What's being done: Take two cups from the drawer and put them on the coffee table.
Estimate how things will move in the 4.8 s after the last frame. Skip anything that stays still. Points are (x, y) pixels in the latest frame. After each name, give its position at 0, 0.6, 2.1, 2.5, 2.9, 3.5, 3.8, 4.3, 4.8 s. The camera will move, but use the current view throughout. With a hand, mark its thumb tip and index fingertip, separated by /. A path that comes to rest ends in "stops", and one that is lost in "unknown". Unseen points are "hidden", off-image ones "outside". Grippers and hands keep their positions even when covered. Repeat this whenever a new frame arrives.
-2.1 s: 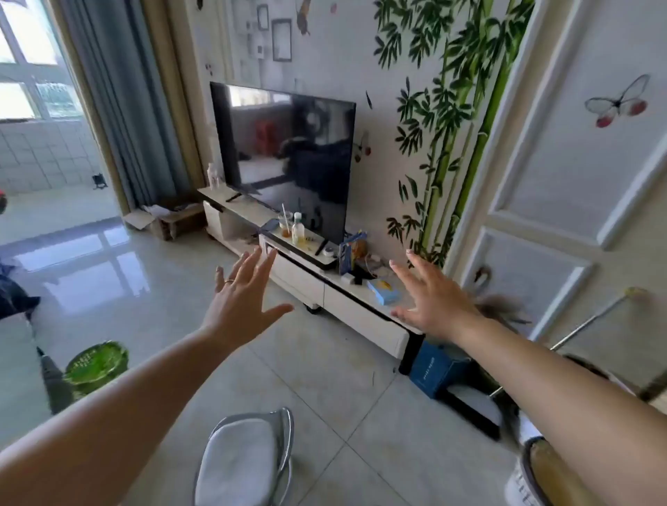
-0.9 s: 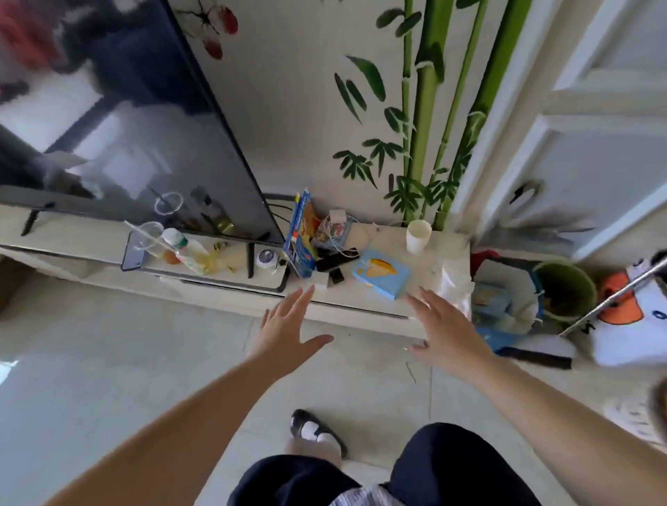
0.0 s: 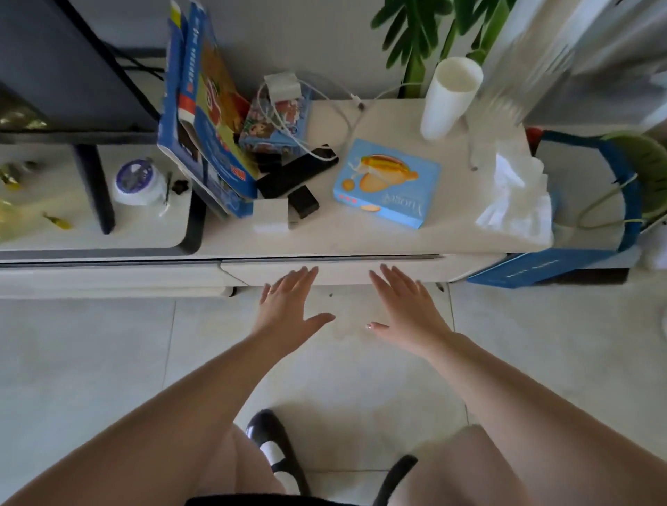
cream-front wooden drawer with a pen mark inside: (349, 271) (358, 285) (238, 346) (238, 346) (238, 346) (238, 346) (238, 346) hidden hidden
clear glass mug with handle: hidden (290, 268) (289, 297) (278, 298) outside hidden hidden hidden hidden
clear glass tumbler: hidden (356, 266) (357, 299) (350, 302) (89, 272) hidden hidden hidden hidden
left hand: (332, 309)/(313, 262) (323, 293)/(322, 265) (308, 297)/(276, 288) (302, 318)/(258, 285) outside unknown
right hand: (366, 320)/(372, 265) (371, 301)/(369, 278) (341, 309)/(366, 277) (343, 331)/(362, 282) (97, 408)/(137, 206) unknown

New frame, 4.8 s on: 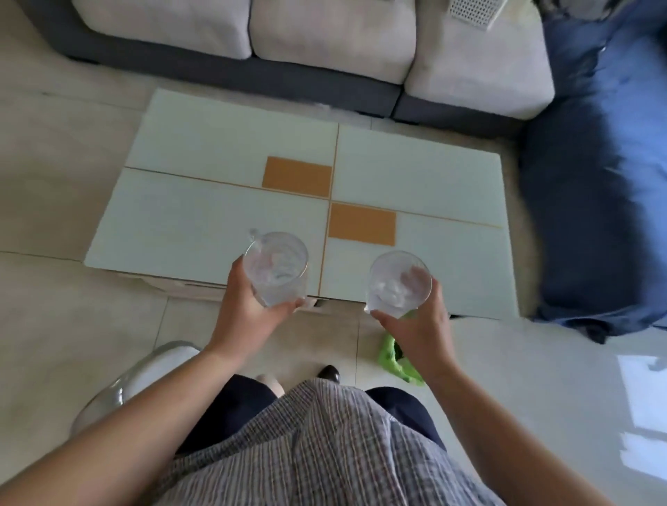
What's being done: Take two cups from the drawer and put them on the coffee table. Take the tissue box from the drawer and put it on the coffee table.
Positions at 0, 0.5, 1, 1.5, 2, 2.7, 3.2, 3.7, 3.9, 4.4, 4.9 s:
clear glass mug with handle: (277, 268) (274, 176) (280, 153) (279, 157) (278, 164) (280, 162) (280, 162) (280, 162) hidden hidden hidden
clear glass tumbler: (398, 284) (374, 168) (363, 155) (363, 157) (364, 163) (364, 168) (364, 168) (364, 168) hidden hidden hidden
left hand: (311, 302)/(271, 255) (293, 185)/(264, 153) (294, 154)/(277, 129) (293, 159)/(275, 138) (292, 166)/(271, 147) (295, 180)/(271, 169) (379, 210)/(377, 193) (557, 382)/(564, 359) outside outside outside
right hand: (370, 313)/(409, 268) (354, 193)/(383, 167) (349, 171)/(371, 159) (352, 172)/(372, 159) (353, 176)/(373, 166) (353, 191)/(373, 183) (414, 213)/(428, 202) (594, 430)/(623, 431) outside outside outside

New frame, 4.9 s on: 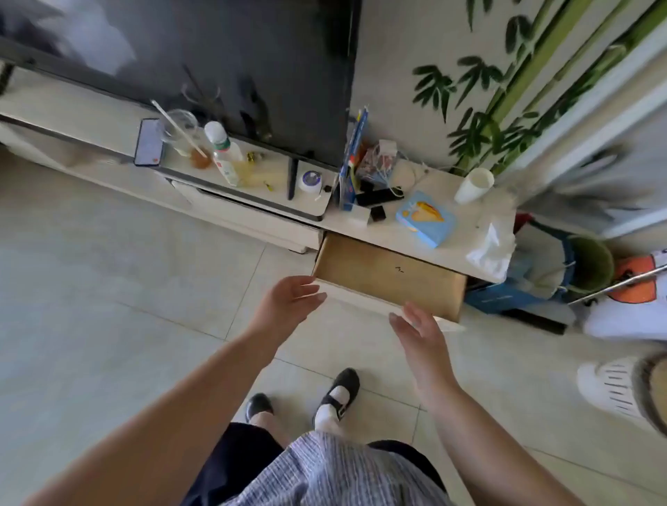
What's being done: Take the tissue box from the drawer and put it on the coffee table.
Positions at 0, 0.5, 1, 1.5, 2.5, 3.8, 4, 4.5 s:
cream-front wooden drawer with a pen mark inside: (389, 282) (389, 282) (389, 279) (391, 263) (386, 251) (264, 302) (264, 302) hidden
left hand: (325, 293)/(317, 279) (354, 285)/(351, 289) (354, 279)/(341, 290) (364, 248)/(349, 260) (363, 234)/(359, 245) (124, 392)/(115, 387) (86, 474)/(74, 473) outside
right hand: (388, 313)/(400, 299) (387, 299)/(391, 299) (380, 287)/(384, 299) (391, 253)/(391, 265) (396, 238)/(394, 247) (156, 359)/(158, 349) (108, 434)/(110, 423) outside

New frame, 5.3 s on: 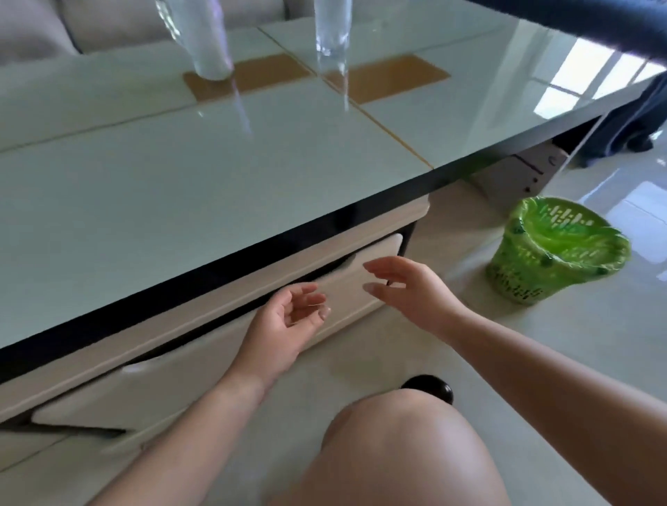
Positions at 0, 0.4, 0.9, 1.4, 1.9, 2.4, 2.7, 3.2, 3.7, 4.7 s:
wide cream-front wooden drawer: (219, 349) (219, 349) (235, 360) (253, 392) (257, 398) stops
yellow and white tissue pack: hidden hidden hidden (158, 424) (158, 424) (195, 403) (193, 416) (175, 470) (88, 247) (164, 134)
left hand: (329, 313)/(322, 289) (221, 372)/(220, 338) (219, 379)/(222, 347) (248, 453)/(251, 427) (164, 404)/(158, 382) (189, 401)/(191, 397) (161, 401)/(183, 397) outside/(113, 457) outside (69, 105)/(70, 91)
right hand: (362, 285)/(362, 266) (274, 331)/(267, 300) (287, 332)/(279, 312) (324, 399)/(319, 388) (268, 390)/(263, 368) (218, 412)/(215, 377) (204, 386)/(207, 376) (158, 444)/(163, 416) (3, 229)/(66, 232) (146, 89)/(153, 92)

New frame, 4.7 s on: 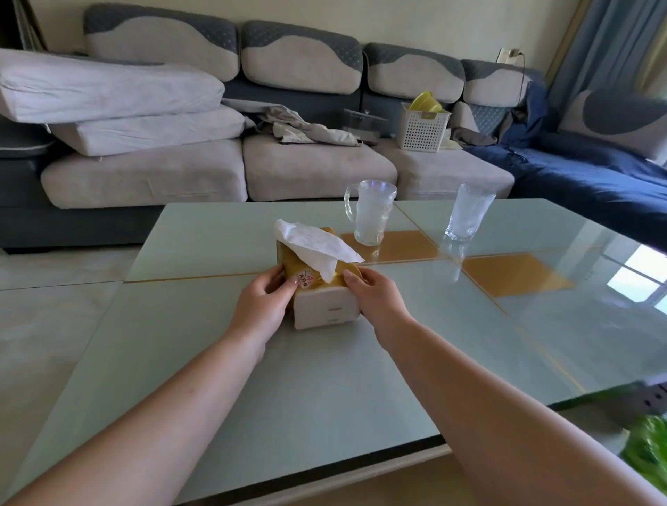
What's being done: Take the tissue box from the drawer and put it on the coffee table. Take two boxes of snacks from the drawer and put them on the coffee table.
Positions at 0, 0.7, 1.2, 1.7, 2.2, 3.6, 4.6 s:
wide cream-front wooden drawer: (406, 488) (406, 488) outside outside outside outside hidden
left hand: (297, 276)/(295, 261) (317, 488)/(316, 442) outside outside outside unknown
right hand: (346, 270)/(342, 267) (457, 442)/(431, 430) outside outside (407, 495)/(402, 505) unknown

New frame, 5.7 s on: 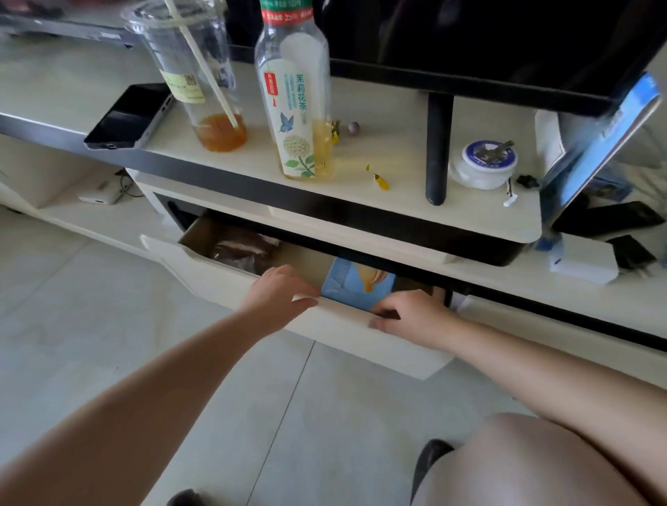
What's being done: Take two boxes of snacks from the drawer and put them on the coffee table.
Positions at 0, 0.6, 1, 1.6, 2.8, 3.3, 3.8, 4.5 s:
cream-front wooden drawer with notched edge: (297, 292) (288, 331) (296, 339) (296, 339) (296, 339) (296, 339) hidden hidden
stack of two blue snack boxes: (357, 284) (357, 284) (357, 284) (341, 330) outside hidden hidden hidden
left hand: (317, 295)/(320, 289) (290, 368)/(293, 362) (305, 340)/(303, 325) (331, 324)/(325, 332) outside unknown
right hand: (366, 321)/(367, 312) (343, 397)/(343, 377) (351, 355)/(357, 365) (362, 317)/(360, 324) outside unknown

